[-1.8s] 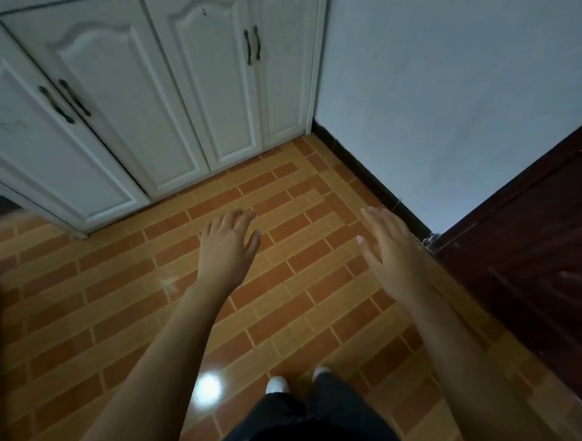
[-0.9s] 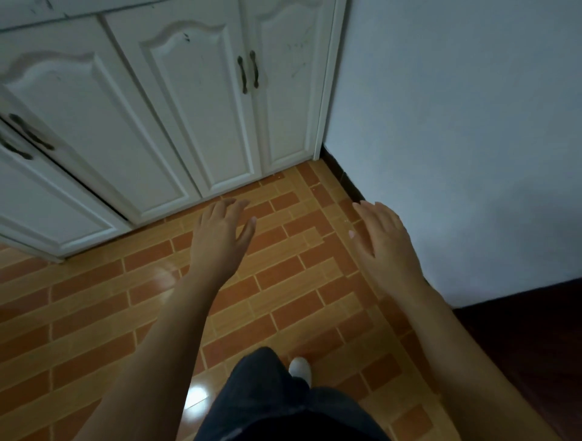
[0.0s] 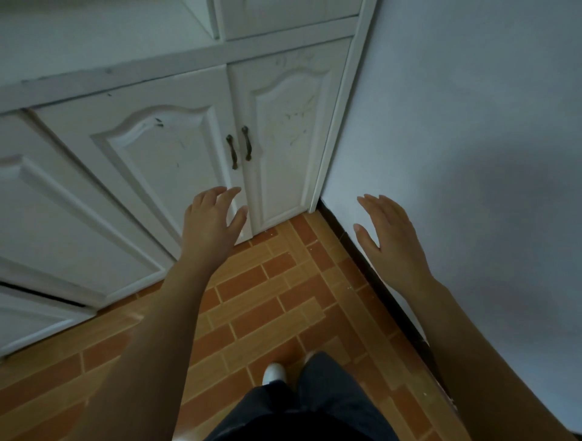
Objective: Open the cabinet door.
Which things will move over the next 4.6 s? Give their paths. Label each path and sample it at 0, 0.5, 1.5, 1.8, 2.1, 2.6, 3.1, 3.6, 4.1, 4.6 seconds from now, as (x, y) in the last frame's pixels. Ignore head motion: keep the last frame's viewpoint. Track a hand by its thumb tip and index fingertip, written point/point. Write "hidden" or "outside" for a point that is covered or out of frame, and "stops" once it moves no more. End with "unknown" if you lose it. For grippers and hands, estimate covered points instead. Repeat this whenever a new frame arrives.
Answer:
white-framed glass cabinet door with stickers: (289, 14) (289, 14) (289, 14) (289, 14) (289, 14) (289, 14) (289, 14) outside outside outside
left hand: (243, 206)/(235, 188) (234, 138)/(223, 126) (219, 42)/(203, 18) outside outside outside outside outside (212, 40)/outside (204, 32)/(191, 2)
right hand: (356, 224)/(359, 198) (325, 129)/(323, 112) (296, 21)/(287, 1) outside outside outside outside outside outside outside

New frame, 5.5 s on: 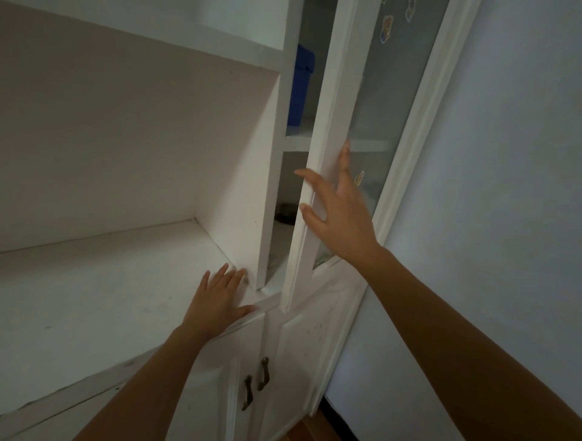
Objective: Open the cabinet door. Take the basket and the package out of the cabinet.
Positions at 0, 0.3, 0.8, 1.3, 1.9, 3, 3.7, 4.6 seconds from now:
white-framed glass cabinet door with stickers: (382, 100) (389, 93) (420, 107) (437, 119) (482, 142) (509, 148) (509, 144) (427, 207)
left hand: (256, 306)/(242, 265) (259, 303)/(242, 266) (266, 293)/(257, 292) (354, 311)/(363, 279) (414, 334)/(416, 293) (479, 310)/(489, 271) (481, 298)/(492, 264) (326, 279)/(316, 260)
right hand: (296, 200)/(297, 165) (304, 207)/(309, 175) (353, 226)/(358, 194) (392, 238)/(397, 200) (487, 261)/(493, 224) outside outside (400, 266)/(390, 246)

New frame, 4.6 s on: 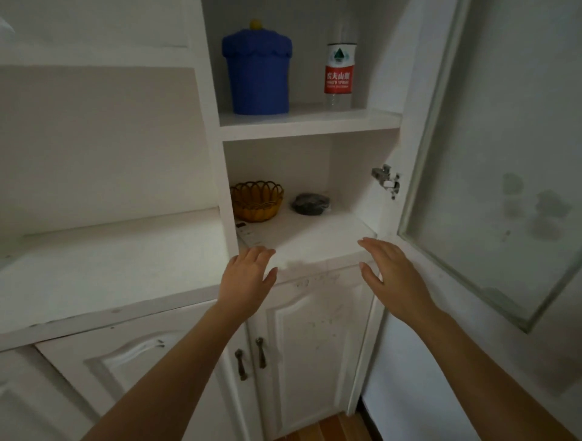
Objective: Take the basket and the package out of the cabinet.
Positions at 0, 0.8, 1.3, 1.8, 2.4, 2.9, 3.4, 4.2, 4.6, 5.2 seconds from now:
yellow woven basket: (256, 201) (256, 201) (256, 201) (256, 201) (266, 193) (273, 196) (275, 198) (282, 203) (290, 209) (288, 215)
dark round item in clear plastic package: (311, 204) (311, 204) (311, 204) (311, 204) (311, 204) (311, 204) (311, 204) (324, 216) (334, 231) (336, 235)
left hand: (276, 267)/(273, 247) (274, 236)/(270, 223) (267, 239)/(259, 223) (268, 211)/(259, 184) (268, 210)/(265, 206) (276, 219)/(272, 215) (278, 217)/(274, 215) (284, 224)/(281, 219) (291, 232)/(288, 226) (290, 239)/(286, 232)
right hand: (362, 262)/(358, 239) (334, 218)/(333, 205) (318, 213)/(315, 200) (330, 208)/(327, 197) (329, 206)/(326, 196) (316, 215)/(315, 199) (328, 210)/(325, 213) (340, 220)/(337, 220) (347, 232)/(345, 232) (328, 255)/(329, 231)

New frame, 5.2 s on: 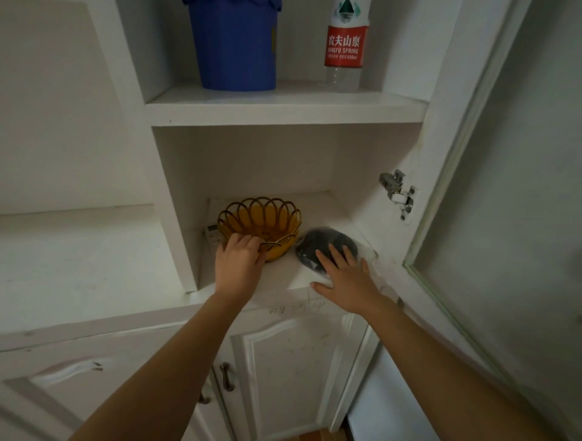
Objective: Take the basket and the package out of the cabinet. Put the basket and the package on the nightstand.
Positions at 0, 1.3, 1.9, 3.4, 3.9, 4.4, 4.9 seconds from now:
yellow woven basket: (260, 227) (259, 237) (225, 299) hidden hidden hidden hidden
dark round item in clear plastic package: (327, 251) (337, 259) (332, 309) hidden hidden hidden hidden
left hand: (263, 257)/(259, 247) (265, 276)/(258, 266) (232, 353)/(223, 340) unknown
right hand: (310, 280)/(317, 248) (350, 296)/(343, 265) (360, 347)/(362, 310) unknown

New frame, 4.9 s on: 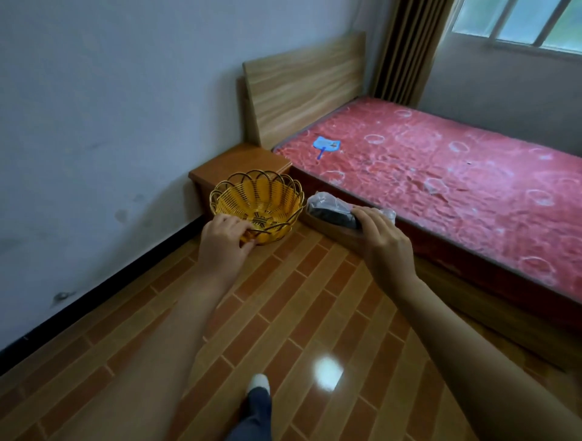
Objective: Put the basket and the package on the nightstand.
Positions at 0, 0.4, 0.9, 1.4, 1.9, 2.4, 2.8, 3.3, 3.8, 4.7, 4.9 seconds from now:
yellow woven basket: (257, 206) (260, 165) (259, 142) (248, 133) (243, 133) (243, 137) (242, 150) (241, 156) stops
dark round item in clear plastic package: (339, 212) (320, 152) (319, 119) (307, 109) (287, 109) (277, 122) (276, 131) (275, 135) (270, 143) (266, 159) (266, 160)
left hand: (251, 242)/(250, 229) (260, 173)/(257, 164) (272, 138)/(269, 130) (272, 119)/(266, 115) (260, 116)/(254, 113) (257, 120)/(253, 120) (256, 136)/(254, 137) (255, 144)/(253, 145) (250, 149)/(243, 144) (254, 170)/(244, 169) (254, 170)/(244, 169)
right hand: (357, 230)/(358, 209) (334, 162)/(333, 148) (329, 119)/(327, 116) (316, 114)/(313, 103) (296, 110)/(292, 104) (285, 122)/(280, 117) (283, 131)/(278, 127) (281, 131)/(277, 132) (277, 142)/(271, 138) (279, 163)/(269, 158) (281, 165)/(269, 160)

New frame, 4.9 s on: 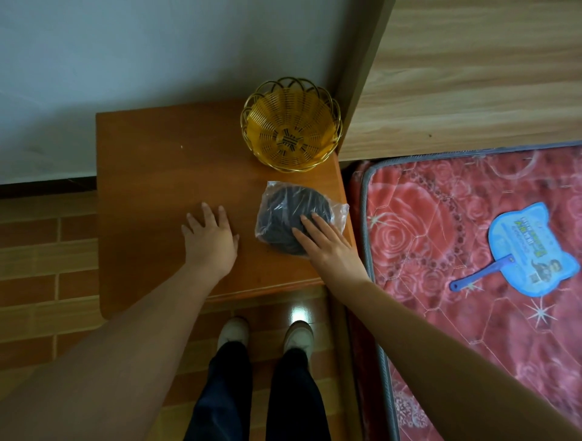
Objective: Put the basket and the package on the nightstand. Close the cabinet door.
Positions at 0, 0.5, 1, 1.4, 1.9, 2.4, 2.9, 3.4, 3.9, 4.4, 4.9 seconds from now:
dark round item in clear plastic package: (296, 218) (296, 218) (302, 210) (305, 207) (304, 209) (304, 209) (304, 209) hidden hidden hidden hidden
left hand: (238, 230)/(221, 203) (238, 230)/(221, 204) (237, 228)/(220, 203) (237, 229)/(220, 203) (243, 216)/(228, 189) outside unknown
right hand: (322, 262)/(301, 230) (299, 262)/(287, 223) (296, 243)/(281, 211) (310, 242)/(292, 211) (319, 233)/(304, 209) (261, 77)/outside unknown

